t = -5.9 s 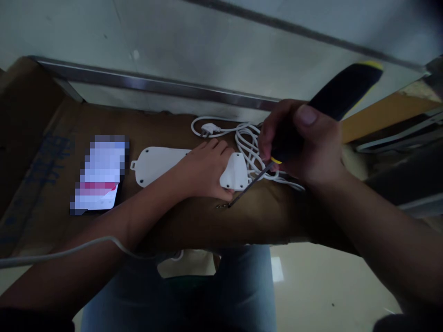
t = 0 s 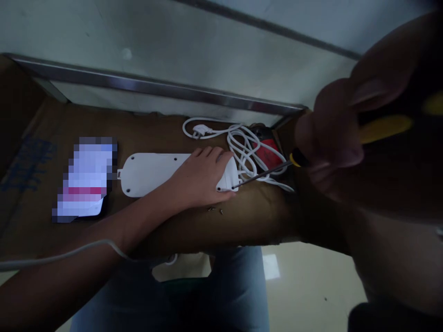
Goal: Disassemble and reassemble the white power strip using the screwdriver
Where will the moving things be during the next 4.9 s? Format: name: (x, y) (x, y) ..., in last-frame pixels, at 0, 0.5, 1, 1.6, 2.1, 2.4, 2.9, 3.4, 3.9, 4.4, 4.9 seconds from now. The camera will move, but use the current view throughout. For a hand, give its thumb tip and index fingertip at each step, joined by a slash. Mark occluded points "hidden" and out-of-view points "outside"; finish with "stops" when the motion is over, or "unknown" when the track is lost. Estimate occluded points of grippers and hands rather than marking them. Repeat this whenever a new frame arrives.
left hand: (232, 191)/(231, 155) (232, 192)/(231, 156) (231, 192)/(231, 155) (232, 192)/(229, 153) (230, 192)/(228, 154) (232, 192)/(229, 155) (231, 193)/(228, 157) (226, 191)/(231, 160) stops

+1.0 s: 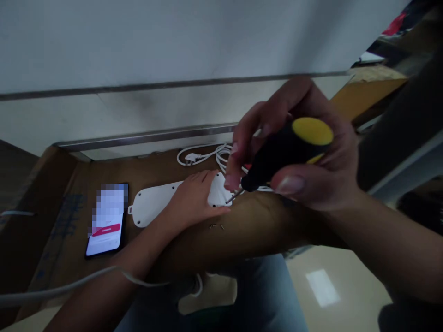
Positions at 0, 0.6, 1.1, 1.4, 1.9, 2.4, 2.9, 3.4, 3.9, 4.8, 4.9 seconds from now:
black and yellow screwdriver: (270, 161) (273, 155) (277, 151) (281, 153) (282, 159) (283, 166) (263, 165) (288, 164) (258, 163) (270, 120) (268, 120)
right hand: (249, 181)/(270, 137) (273, 146)/(254, 126) (275, 148)/(263, 140) (259, 162)/(263, 129) unknown

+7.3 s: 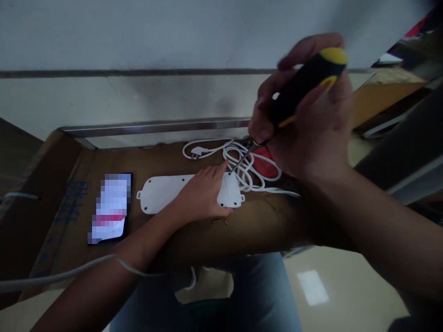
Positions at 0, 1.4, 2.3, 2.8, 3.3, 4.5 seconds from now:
black and yellow screwdriver: (280, 113) (274, 109) (272, 119) (277, 122) (269, 117) (270, 111)
left hand: (232, 210)/(230, 162) (233, 210)/(226, 175) stops
right hand: (305, 81)/(303, 66) (290, 85)/(280, 73) (284, 97)/(310, 76) (274, 98)/(313, 98) (249, 101)/(268, 76) (262, 116)/(267, 79)

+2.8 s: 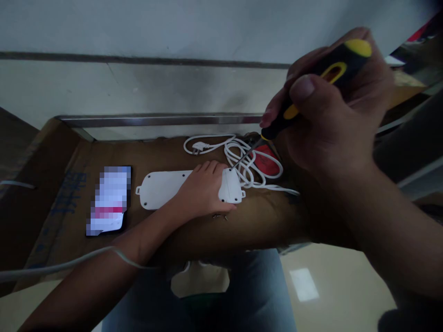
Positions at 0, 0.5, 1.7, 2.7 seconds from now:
black and yellow screwdriver: (287, 113) (279, 108) (280, 102) hidden
right hand: (289, 85)/(326, 88) (261, 88)/(280, 64) (272, 106)/(279, 67) unknown

